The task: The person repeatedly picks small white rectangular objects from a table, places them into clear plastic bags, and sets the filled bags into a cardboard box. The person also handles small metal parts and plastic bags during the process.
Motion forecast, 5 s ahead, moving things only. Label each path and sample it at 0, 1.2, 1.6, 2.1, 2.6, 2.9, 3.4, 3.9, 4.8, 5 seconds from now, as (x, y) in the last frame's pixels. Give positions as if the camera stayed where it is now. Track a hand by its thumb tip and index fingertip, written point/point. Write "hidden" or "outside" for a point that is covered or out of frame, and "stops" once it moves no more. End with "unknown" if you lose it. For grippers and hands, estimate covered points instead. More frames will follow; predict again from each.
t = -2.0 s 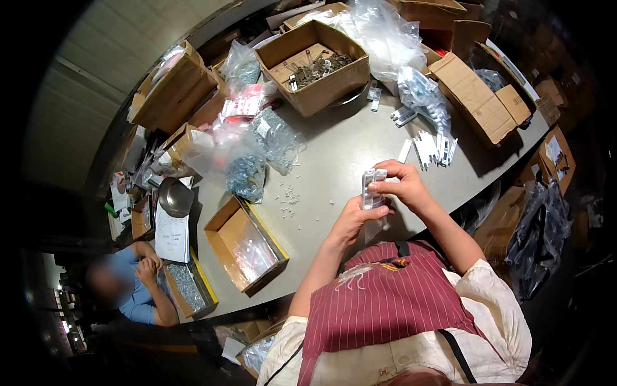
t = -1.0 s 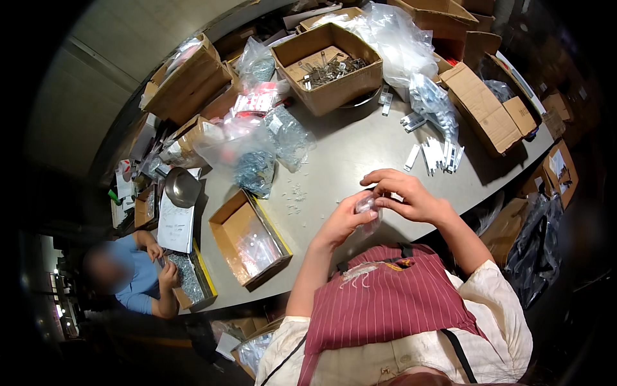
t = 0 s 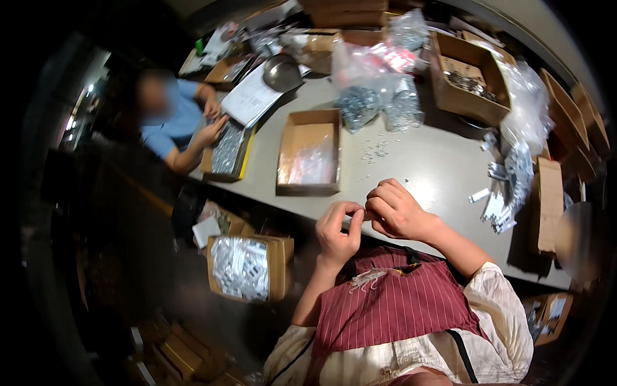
small clear zip bag: hidden (346, 171) (388, 212) (375, 214) (378, 215) (383, 226) (374, 220) (372, 204) (367, 206) (365, 205)
left hand: (358, 210)/(356, 210) (318, 189)/(309, 177) (386, 209)/(390, 199) (365, 208)/(358, 207) (380, 216)/(374, 208) (389, 227)/(382, 216) (373, 222)/(374, 201) (377, 213)/(374, 195) (373, 211)/(372, 199) (373, 208)/(371, 200)
right hand: (375, 215)/(374, 207) (352, 170)/(346, 174) (390, 219)/(393, 213) (387, 209)/(384, 192) (394, 230)/(381, 213) (393, 241)/(381, 227) (387, 232)/(375, 218) (410, 187)/(410, 184) (391, 189)/(389, 183) (379, 186)/(379, 180)

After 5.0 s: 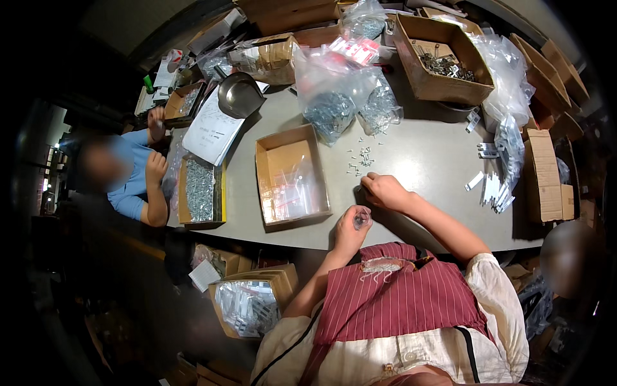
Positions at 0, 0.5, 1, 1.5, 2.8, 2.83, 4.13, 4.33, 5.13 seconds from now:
small clear zip bag: (362, 220) (373, 215) (407, 197) (406, 203) (407, 198) (407, 199) (408, 210) (399, 213) (241, 316)
bunch of white rectangular pieces: hidden hidden hidden (491, 184) (440, 183) (439, 182) (407, 212) hidden hidden
left hand: (371, 221)/(367, 212) (380, 218)/(379, 204) (416, 200)/(417, 187) (413, 205)/(413, 193) (412, 202)/(413, 193) (413, 203)/(413, 193) (400, 196)/(400, 195) (394, 203)/(393, 203) (234, 311)/(235, 307)
right hand: (371, 194)/(370, 187) (386, 215)/(380, 207) (478, 177)/(487, 176) (473, 184)/(476, 181) (439, 180)/(444, 168) (438, 181)/(443, 168) (420, 205)/(423, 196) (403, 211)/(405, 204) (292, 195)/(289, 183)

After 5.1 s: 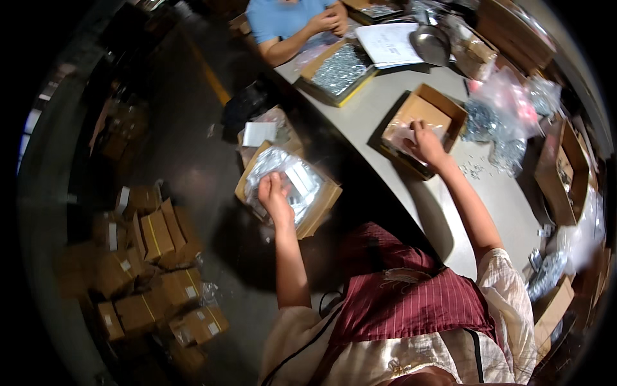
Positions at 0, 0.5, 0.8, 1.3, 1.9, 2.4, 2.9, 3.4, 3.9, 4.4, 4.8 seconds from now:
small clear zip bag: hidden hidden hidden hidden hidden hidden (429, 154) (455, 188) (477, 226) (464, 228) (469, 226)
left hand: (274, 176)/(277, 174) (289, 186)/(285, 175) (298, 188)/(289, 173) (272, 179)/(258, 168) (283, 172)/(274, 154) (275, 191)/(263, 181) (302, 174)/(285, 160) (451, 184)/(449, 179) (465, 219)/(469, 208) (471, 214)/(469, 214) (476, 212)/(467, 207)
right hand: (406, 141)/(411, 131) (423, 141)/(422, 135) (433, 148)/(431, 142) (433, 147)/(433, 144) (436, 147)/(436, 146) (437, 149)/(438, 146) (434, 144)/(430, 142) (465, 194)/(467, 177) (485, 233)/(489, 228) (473, 227)/(476, 224) (472, 231)/(470, 230)

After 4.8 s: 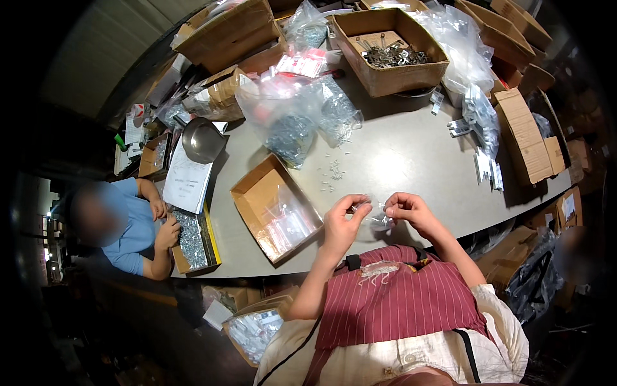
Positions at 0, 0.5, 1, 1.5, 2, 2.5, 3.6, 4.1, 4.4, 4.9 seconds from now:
small clear zip bag: (380, 217) (368, 212) (367, 223) (366, 221) (372, 205) (363, 210) (371, 209) (391, 201) (389, 201) (394, 206)
bunch of white rectangular pieces: hidden hidden hidden hidden hidden hidden (418, 175) (412, 195) (410, 198) (407, 205)
left hand: (370, 205)/(360, 210) (368, 214)/(362, 202) (371, 224)/(365, 218) (372, 221)/(366, 213) (380, 209)/(373, 199) (372, 212)/(364, 202) (379, 209)/(373, 201) (403, 204)/(393, 197) (402, 206)/(393, 199) (405, 211)/(398, 206)
right hand: (387, 214)/(386, 213) (390, 223)/(370, 211) (345, 182)/(346, 171) (379, 182)/(383, 177) (382, 179)/(381, 174) (376, 191)/(376, 186) (416, 178)/(426, 163) (406, 187)/(420, 181) (406, 190)/(416, 181) (405, 201)/(407, 196)

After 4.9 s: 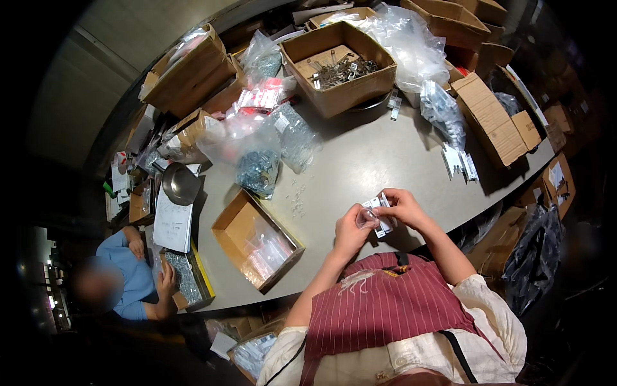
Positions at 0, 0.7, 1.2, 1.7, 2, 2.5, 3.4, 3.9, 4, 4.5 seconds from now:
small clear zip bag: (365, 219) (374, 225) (371, 226) (374, 232) (367, 225) (355, 232) (308, 306) outside outside hidden
bunch of white rectangular pieces: (379, 215) (376, 206) (367, 210) (372, 210) (366, 223) (355, 229) hidden hidden hidden hidden
white rectangular piece with dark side: hidden (388, 191) (399, 181) (413, 185) stops
left hand: (377, 221)/(370, 218) (386, 227)/(383, 217) (381, 222)/(381, 230) (388, 231)/(385, 225) (381, 225)/(379, 216) (363, 230)/(366, 216) (294, 308)/(294, 308) (262, 377)/(261, 376) (261, 376)/(261, 375) (279, 292)/(269, 291)
right hand: (376, 212)/(378, 206) (376, 202)/(373, 192) (391, 190)/(394, 178) (372, 196)/(365, 190) (375, 217)/(369, 211) (368, 224)/(362, 216) (311, 300)/(300, 297) (269, 291)/(261, 287) (262, 259)/(253, 249) (266, 230)/(265, 227)

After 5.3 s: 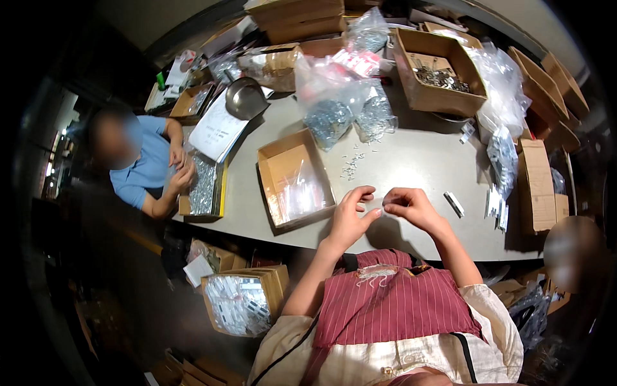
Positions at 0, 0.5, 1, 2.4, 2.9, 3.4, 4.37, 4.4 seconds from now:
small clear zip bag: (379, 207) (394, 221) (385, 211) (383, 214) (392, 200) (381, 202) (388, 204) (388, 203)
white rectangular piece with dark side: (454, 204) (454, 204) (454, 204) (454, 204) (454, 204) (454, 204) (447, 188) (449, 186)
left hand: (376, 208)/(373, 195) (385, 202)/(380, 204) (381, 204)/(374, 198) (388, 218)/(387, 207) (399, 208)/(398, 198) (391, 206)/(387, 198) (397, 208)/(395, 199) (397, 207)/(394, 199)
right hand: (388, 207)/(387, 204) (394, 220)/(394, 220) (402, 209)/(396, 192) (398, 179)/(397, 173) (406, 185)/(401, 183) (405, 174)/(407, 170) (444, 191)/(451, 180) (445, 187)/(452, 178)

